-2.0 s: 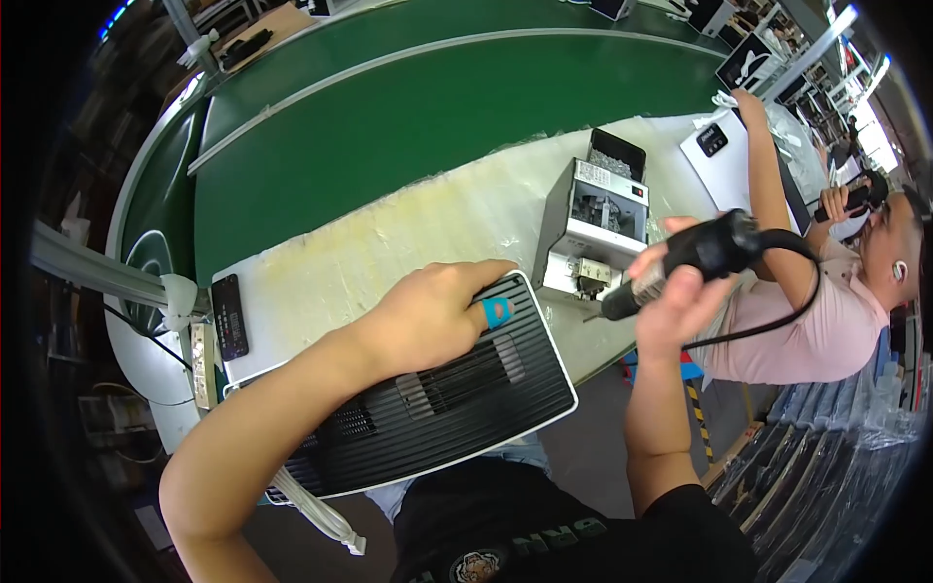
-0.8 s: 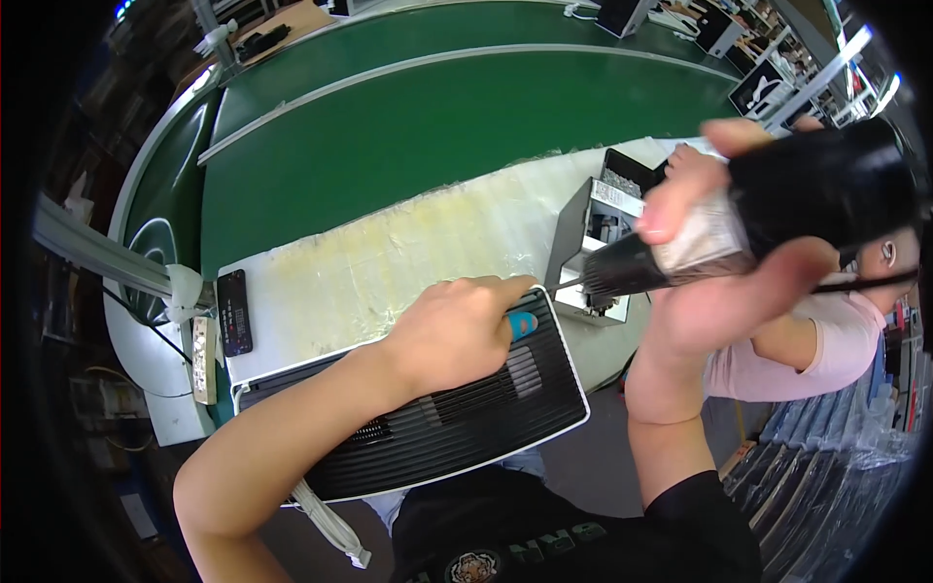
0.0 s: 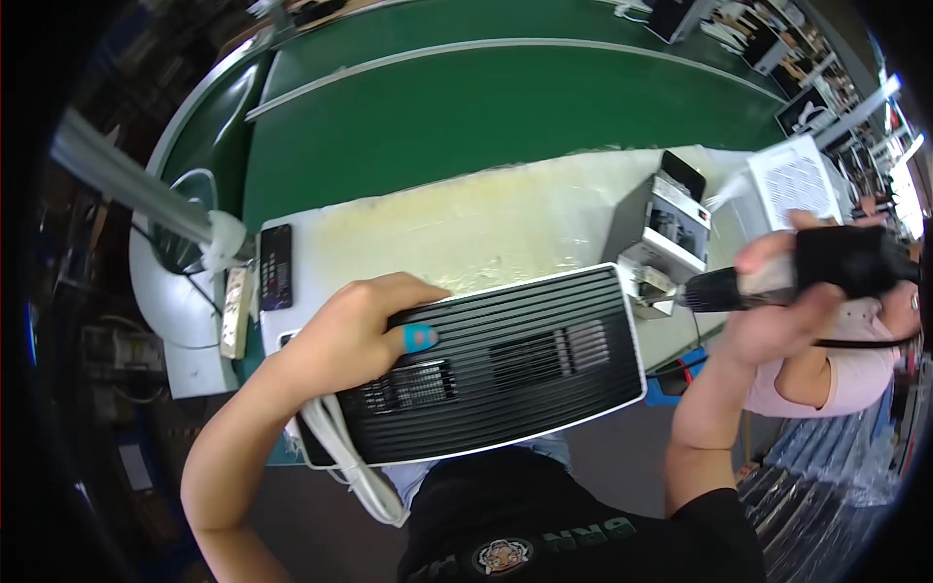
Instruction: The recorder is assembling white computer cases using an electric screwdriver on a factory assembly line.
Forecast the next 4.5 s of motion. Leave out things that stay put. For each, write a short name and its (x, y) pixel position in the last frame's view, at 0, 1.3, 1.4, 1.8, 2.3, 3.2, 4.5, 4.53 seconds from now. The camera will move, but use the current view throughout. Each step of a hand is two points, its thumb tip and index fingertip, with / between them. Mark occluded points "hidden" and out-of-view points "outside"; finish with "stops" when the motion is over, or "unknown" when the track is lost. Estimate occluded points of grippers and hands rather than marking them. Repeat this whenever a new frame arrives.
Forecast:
black electric screwdriver: (795, 273) (603, 194) (604, 193) (636, 186) (655, 198) hidden (451, 187) (446, 189)
white computer case with black panels: (466, 369) (444, 379) (445, 379) (446, 377) (446, 378) hidden (450, 376) (449, 375)
right hand: (840, 294)/(811, 209) (803, 227)/(640, 13) (783, 207)/(630, 24) (800, 196)/(671, 38) (835, 219)/(703, 35) unknown

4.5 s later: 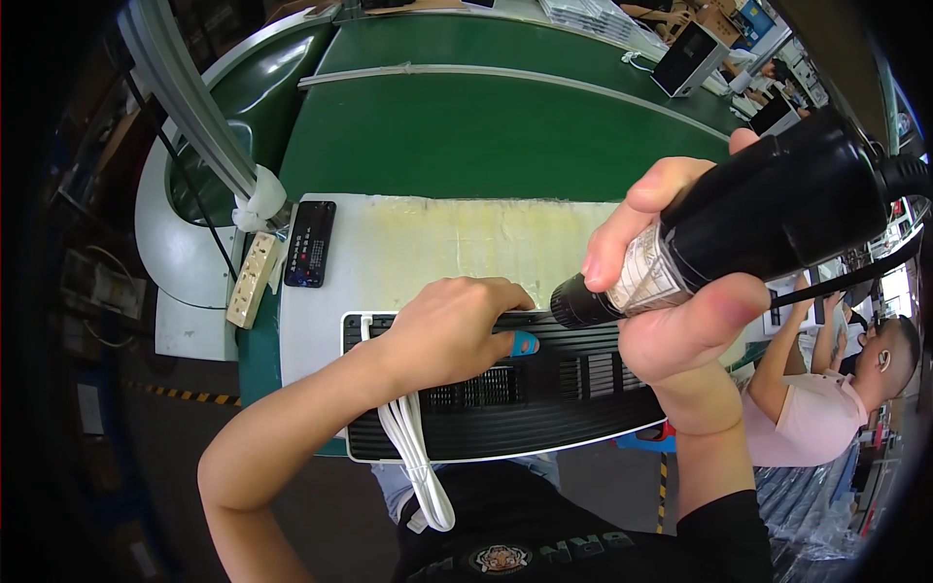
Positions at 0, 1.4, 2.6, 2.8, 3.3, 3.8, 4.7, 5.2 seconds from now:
black electric screwdriver: (711, 233) (825, 385) (558, 322) (469, 302) (811, 365) (737, 344) (333, 363) (309, 334)
white computer case with black panels: (510, 385) (519, 361) (508, 366) (491, 386) (523, 351) (521, 347) (480, 398) (475, 397)
left hand: (521, 342)/(520, 310) (388, 411)/(370, 354) (421, 400)/(402, 356) (407, 396)/(391, 354) (387, 407)/(375, 351) (370, 406)/(363, 352) (421, 395)/(402, 349) (420, 394)/(401, 350)
right hand: (774, 313)/(701, 100) (880, 421)/(886, 312) outside/(702, 84) unknown

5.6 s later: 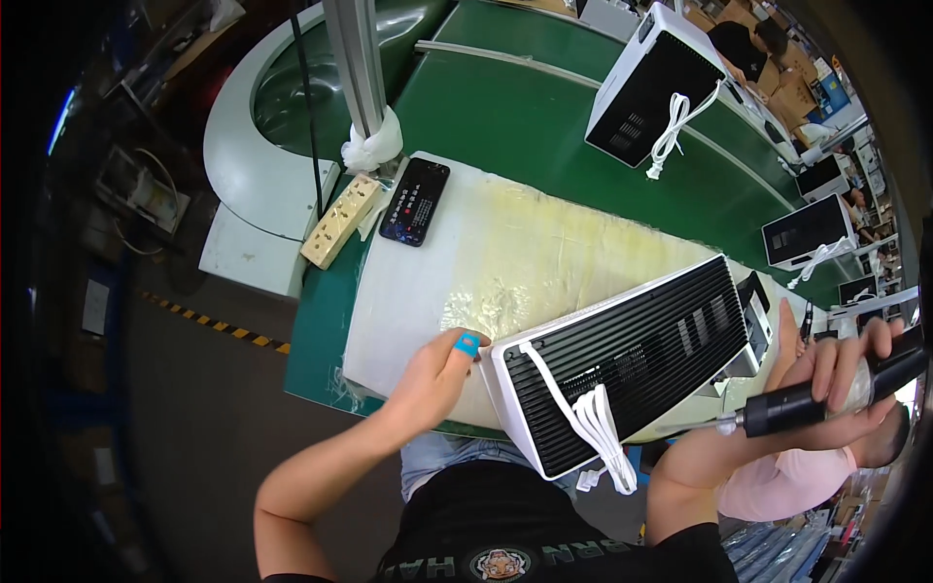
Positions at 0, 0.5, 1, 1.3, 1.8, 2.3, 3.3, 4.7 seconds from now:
black electric screwdriver: (838, 391) (787, 365) (785, 380) (788, 366) (777, 335) (728, 289) (610, 270) (610, 270)
white computer case with black panels: (620, 364) (598, 357) (554, 327) (655, 140) (636, 71) (625, 68) stops
left hand: (470, 337)/(484, 342) (488, 357)/(483, 370) (435, 223)/(431, 207) (543, 18)/outside (552, 21)/outside (513, 249)/(522, 234) stops
right hand: (890, 394)/(883, 329) (819, 360)/(830, 321) (815, 377)/(828, 344) (816, 370)/(828, 334) (809, 336)/(813, 290) (766, 274)/(747, 233) (505, 308)/(506, 272) (422, 274)/(416, 271)

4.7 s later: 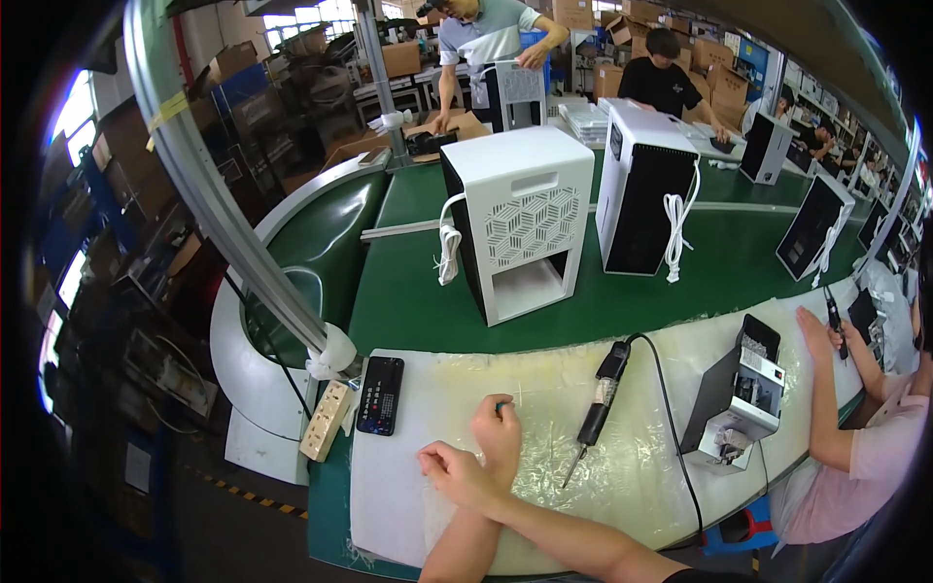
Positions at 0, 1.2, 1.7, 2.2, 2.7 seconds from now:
left hand: (503, 406)/(509, 398) (523, 417)/(534, 409) stops
right hand: (414, 462)/(410, 459) (393, 490)/(394, 486) stops

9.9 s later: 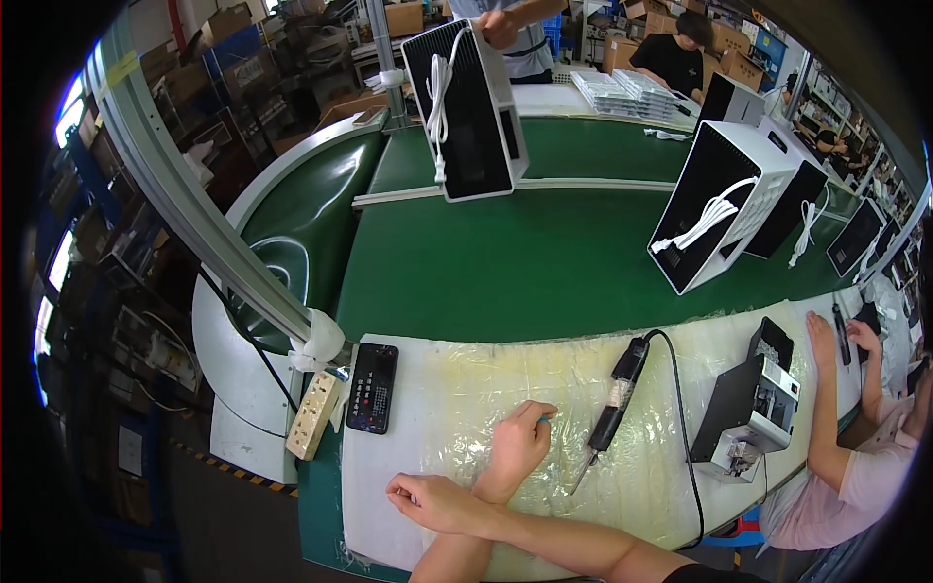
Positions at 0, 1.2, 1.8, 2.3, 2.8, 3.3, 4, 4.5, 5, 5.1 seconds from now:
black electric screwdriver: (618, 395) (618, 395) (610, 395) (624, 395) (626, 392) (634, 391) (663, 482) (724, 504) (779, 489) (822, 481)
white computer case with black panels: (464, 111) (464, 111) (464, 111) (519, 187) (516, 186) (477, 195) (362, 481) (527, 455) (506, 455) (498, 468)
left hand: (541, 419)/(551, 411) (521, 402)/(533, 391) (493, 363)/(507, 357) (568, 90)/(540, 93) (550, 94)/(536, 87) (438, 102)/(414, 95) (173, 546)/(139, 509) (387, 502)/(365, 486) (398, 545)/(366, 534) (397, 554)/(367, 546)

